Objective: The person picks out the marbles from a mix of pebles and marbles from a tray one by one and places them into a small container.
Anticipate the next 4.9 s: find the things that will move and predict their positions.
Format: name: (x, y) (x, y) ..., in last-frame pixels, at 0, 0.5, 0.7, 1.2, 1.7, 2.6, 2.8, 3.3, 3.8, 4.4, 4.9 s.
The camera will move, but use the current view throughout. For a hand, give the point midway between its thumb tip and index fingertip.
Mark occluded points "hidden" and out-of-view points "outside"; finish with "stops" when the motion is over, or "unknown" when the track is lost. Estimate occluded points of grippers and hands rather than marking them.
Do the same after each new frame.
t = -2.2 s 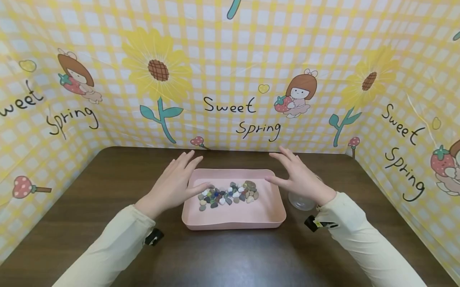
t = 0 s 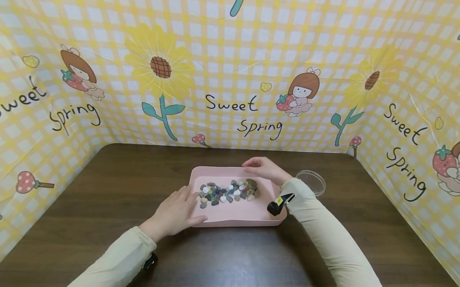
glass marble: hidden hidden hidden hidden (244, 182) (244, 182) (244, 180) (242, 175) (243, 171) (245, 169) (250, 169)
right hand: (235, 168) (235, 172) (235, 174) (237, 179) (237, 182) (236, 182) (235, 180) (234, 174) (235, 171) (238, 170) (243, 169)

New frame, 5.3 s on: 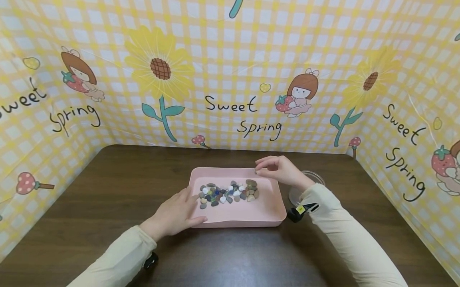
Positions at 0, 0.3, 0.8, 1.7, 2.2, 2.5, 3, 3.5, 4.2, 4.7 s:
glass marble: (256, 171) (260, 173) (269, 175) (286, 177) (296, 176) (300, 177) (306, 174) (311, 175) stops
right hand: (248, 171) (252, 173) (260, 174) (278, 177) (287, 176) (291, 177) (298, 174) (302, 174) stops

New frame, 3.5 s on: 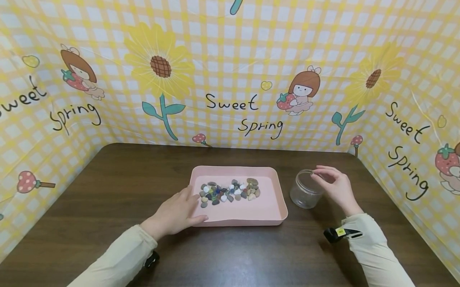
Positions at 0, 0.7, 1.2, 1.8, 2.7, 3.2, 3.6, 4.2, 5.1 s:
right hand: (303, 173) (304, 175) (305, 175) (305, 175) (299, 164) (275, 161) (259, 163) (247, 168) (238, 175)

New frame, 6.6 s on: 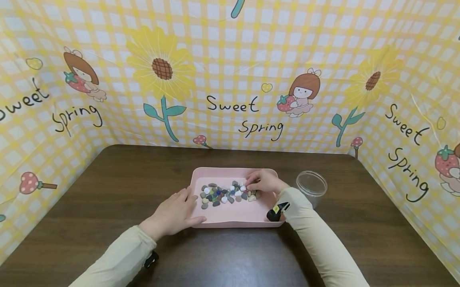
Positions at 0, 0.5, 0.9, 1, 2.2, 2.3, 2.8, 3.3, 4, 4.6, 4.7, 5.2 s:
dark glass marble: (247, 187) (246, 181) (246, 177) (247, 176) (253, 168) (254, 168) (262, 168) (272, 170) (286, 168) (296, 174) (298, 174) (306, 175)
right hand: (239, 186) (238, 181) (238, 177) (239, 176) (244, 167) (245, 167) (254, 167) (263, 168) (278, 167) (287, 173) (289, 173) (296, 173)

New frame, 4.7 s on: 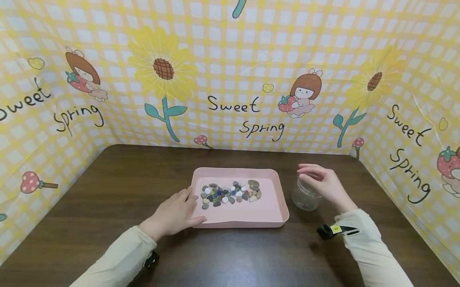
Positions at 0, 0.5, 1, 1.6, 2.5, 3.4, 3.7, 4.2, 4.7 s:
dark glass marble: (299, 175) (307, 175) (313, 175) (315, 176) (314, 175) hidden hidden hidden hidden
right hand: (290, 173) (297, 174) (303, 173) (306, 173) (305, 173) (305, 171) (298, 167) (279, 166) (265, 165)

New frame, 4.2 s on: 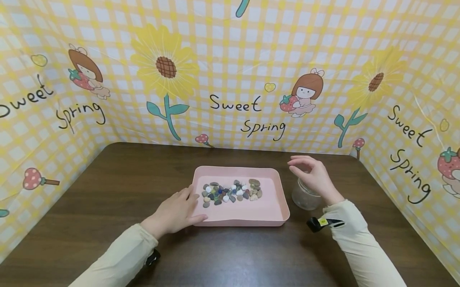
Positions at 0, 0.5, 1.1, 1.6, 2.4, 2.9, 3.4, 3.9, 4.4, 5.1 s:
yellowish glass marble: hidden hidden hidden hidden hidden (251, 187) (251, 186) (251, 186) (250, 182) (251, 177)
right hand: (280, 165) (266, 165) (253, 166) (245, 170) (243, 178) (243, 183) (243, 184) (243, 185) (242, 181) (243, 175)

